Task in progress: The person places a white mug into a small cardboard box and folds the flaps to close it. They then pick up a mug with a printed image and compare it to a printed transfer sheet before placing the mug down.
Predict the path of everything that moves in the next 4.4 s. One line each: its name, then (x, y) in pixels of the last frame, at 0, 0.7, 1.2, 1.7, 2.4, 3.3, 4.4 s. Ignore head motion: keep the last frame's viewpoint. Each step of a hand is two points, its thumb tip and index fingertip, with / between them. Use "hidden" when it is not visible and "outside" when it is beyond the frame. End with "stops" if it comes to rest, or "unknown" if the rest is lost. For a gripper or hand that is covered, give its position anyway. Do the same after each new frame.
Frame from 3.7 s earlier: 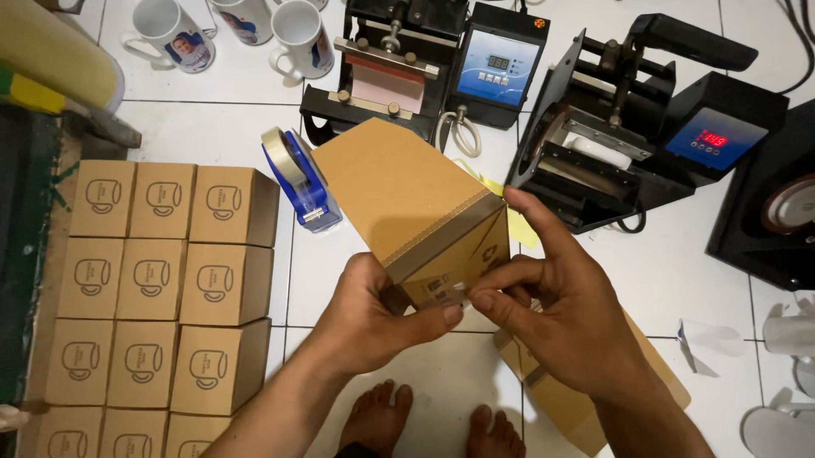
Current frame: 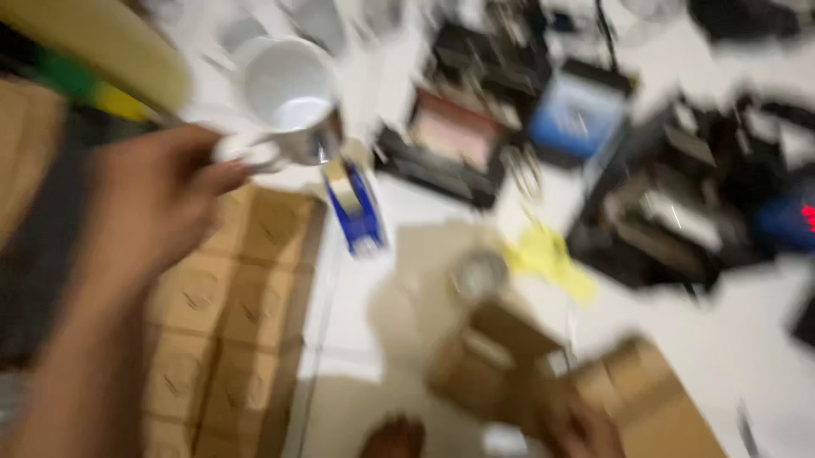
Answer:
small cardboard mug box: hidden (478, 365) (434, 359) (449, 367) stops
white printed mug: (290, 99) (444, 357) (417, 345) (433, 365) (446, 370) (447, 367) hidden
left hand: (248, 168)/(238, 166) (421, 428)/(414, 425) (424, 417)/(402, 423) (407, 422)/(389, 401) (413, 387)/(409, 344) (423, 362)/(414, 328) (448, 407)/(455, 374)

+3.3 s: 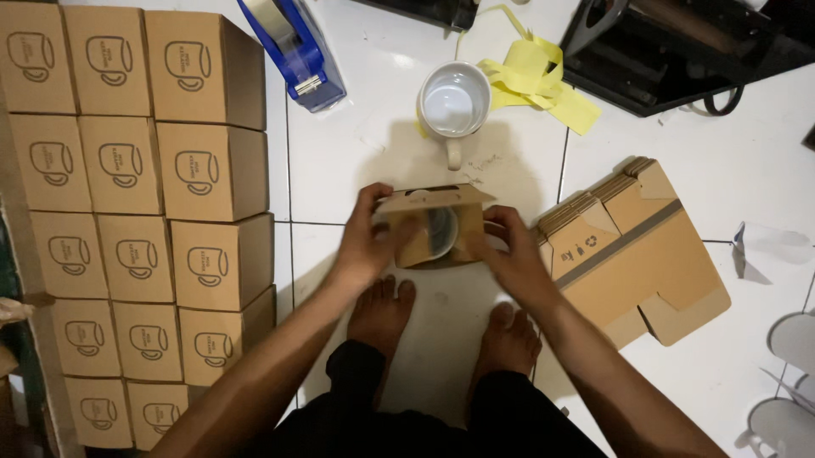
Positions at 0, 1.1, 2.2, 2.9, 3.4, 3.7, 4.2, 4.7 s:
small cardboard mug box: (436, 229) (432, 228) (435, 224) (439, 225) (442, 224) (449, 217) (442, 212) (437, 209)
left hand: (409, 231)/(397, 196) (438, 271)/(443, 236) (442, 271)/(446, 236) (443, 271)/(449, 235) (444, 267)/(451, 237) (462, 260)/(458, 228) (474, 258)/(487, 217) (474, 239)/(500, 209)
right hand: (470, 244)/(483, 221) (461, 273)/(459, 238) (476, 261)/(465, 242) (468, 260)/(467, 242) (481, 256)/(471, 244) (482, 250)/(495, 218) (493, 238)/(490, 220) (487, 242)/(495, 215)

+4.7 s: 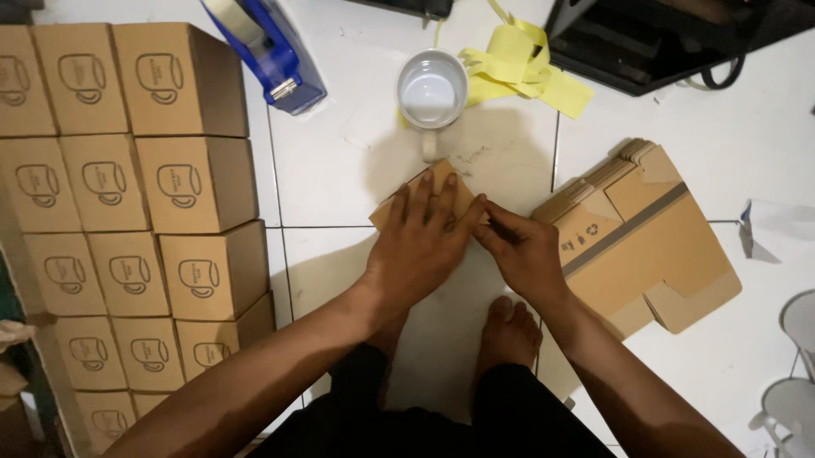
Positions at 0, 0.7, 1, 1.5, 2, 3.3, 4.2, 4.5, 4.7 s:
small cardboard mug box: (427, 206) (425, 205) (425, 206) (421, 205) (420, 205) (412, 203) (408, 200) (413, 202) (408, 196)
left hand: (466, 235)/(490, 203) (470, 245)/(487, 219) (463, 241)/(483, 219) (473, 241)/(483, 228) (473, 235)/(490, 224) (459, 242)/(481, 221) (454, 237)/(471, 206) (434, 247)/(428, 183) (411, 247)/(421, 197)
right hand: (480, 236)/(488, 208) (473, 239)/(477, 211) (477, 240)/(478, 210) (475, 243)/(478, 212) (473, 238)/(473, 211) (465, 235)/(472, 211) (462, 239)/(471, 233) (442, 281)/(454, 211) (441, 283)/(450, 209)

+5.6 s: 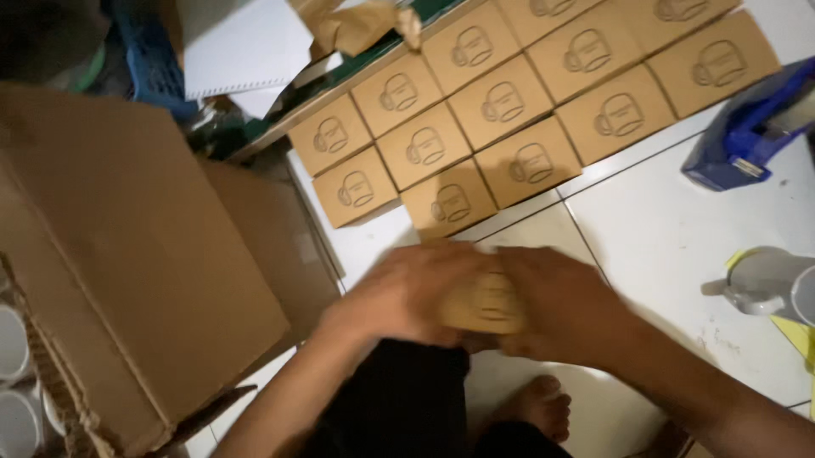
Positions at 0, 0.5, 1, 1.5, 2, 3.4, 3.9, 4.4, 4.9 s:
small cardboard mug box: (481, 300) (363, 269) (371, 218) (373, 213) (353, 220) (353, 220) (353, 220) hidden hidden
white mug with portrait print: (777, 285) (777, 285) (777, 285) (777, 285) (777, 285) (734, 287) (773, 282) outside outside
printed transfer sheet: hidden hidden hidden hidden hidden (764, 306) (802, 303) outside outside
left hand: (464, 347)/(491, 273) (344, 322)/(334, 242) (364, 262)/(349, 226) (384, 269)/(351, 202) (646, 264)/(645, 240) (797, 297)/(774, 285) outside/(807, 288) outside outside
right hand: (508, 352)/(493, 265) (367, 306)/(335, 237) (386, 248)/(363, 210) (380, 253)/(371, 210) (678, 250)/(677, 256) (738, 326)/(753, 296) (772, 332)/(778, 324) (813, 360)/outside outside

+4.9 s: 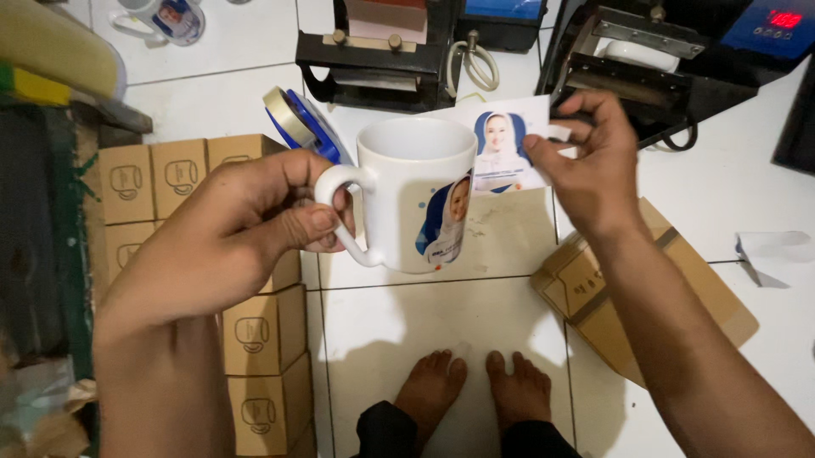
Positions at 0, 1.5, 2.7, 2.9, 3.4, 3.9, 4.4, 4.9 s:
white mug with portrait print: (415, 195) (394, 196) (379, 220) (357, 218) (350, 216) (366, 196) (377, 173) (385, 157)
printed transfer sheet: (506, 145) (559, 126) (551, 130) (559, 131) (551, 145) (549, 149) (568, 143) (570, 113)
left hand: (334, 221)/(344, 231) (265, 266)/(294, 259) (213, 332)/(225, 317) (193, 322)/(210, 310) (197, 310)/(215, 300) (225, 253)/(255, 247) (235, 175)/(269, 168) (255, 131)/(288, 133)
right hand: (529, 147)/(563, 123) (622, 119)/(691, 67) (600, 144)/(631, 90) (632, 141)/(711, 66) (654, 153)/(720, 59) (635, 155)/(702, 67) (658, 149)/(733, 78) (648, 124)/(706, 67)

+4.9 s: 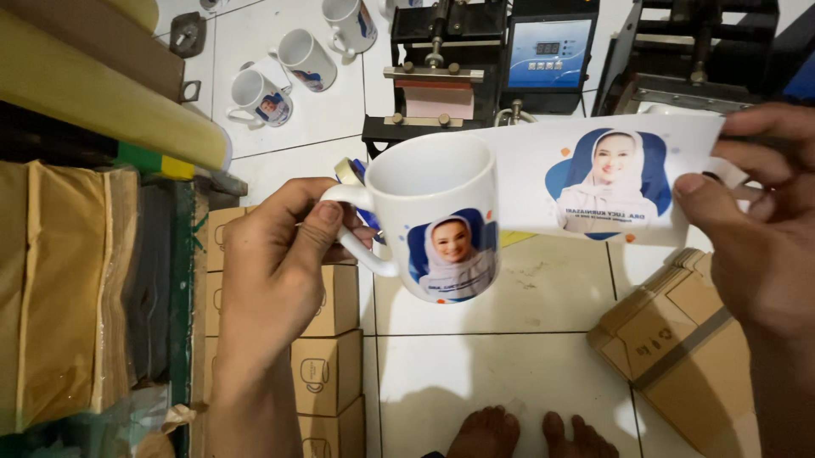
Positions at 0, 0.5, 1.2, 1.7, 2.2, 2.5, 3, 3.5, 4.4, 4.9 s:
white mug with portrait print: (436, 219) (444, 223) (423, 223) (419, 221) (514, 290) (572, 387) (469, 249) (517, 284) (511, 221) (602, 168)
printed transfer sheet: (605, 178) (581, 194) (618, 192) (604, 195) (505, 219) (482, 225) (544, 263) (534, 261) stops
left hand: (334, 210)/(357, 209) (338, 211)/(363, 218) (319, 211)/(344, 214) (315, 214)/(341, 220) (410, 257)/(430, 258) (470, 313)/(487, 308) (452, 279)/(453, 271) (491, 321)/(497, 325) (417, 214)/(432, 213) (483, 135)/(498, 152)
right hand: (685, 187)/(737, 136) (646, 193)/(677, 154) (715, 188)/(752, 132) (669, 193)/(708, 146) (521, 264)/(459, 256) (542, 229)/(540, 222) (602, 256)/(613, 228) (572, 271)/(563, 251) (627, 271)/(608, 213) (642, 370)/(801, 172)

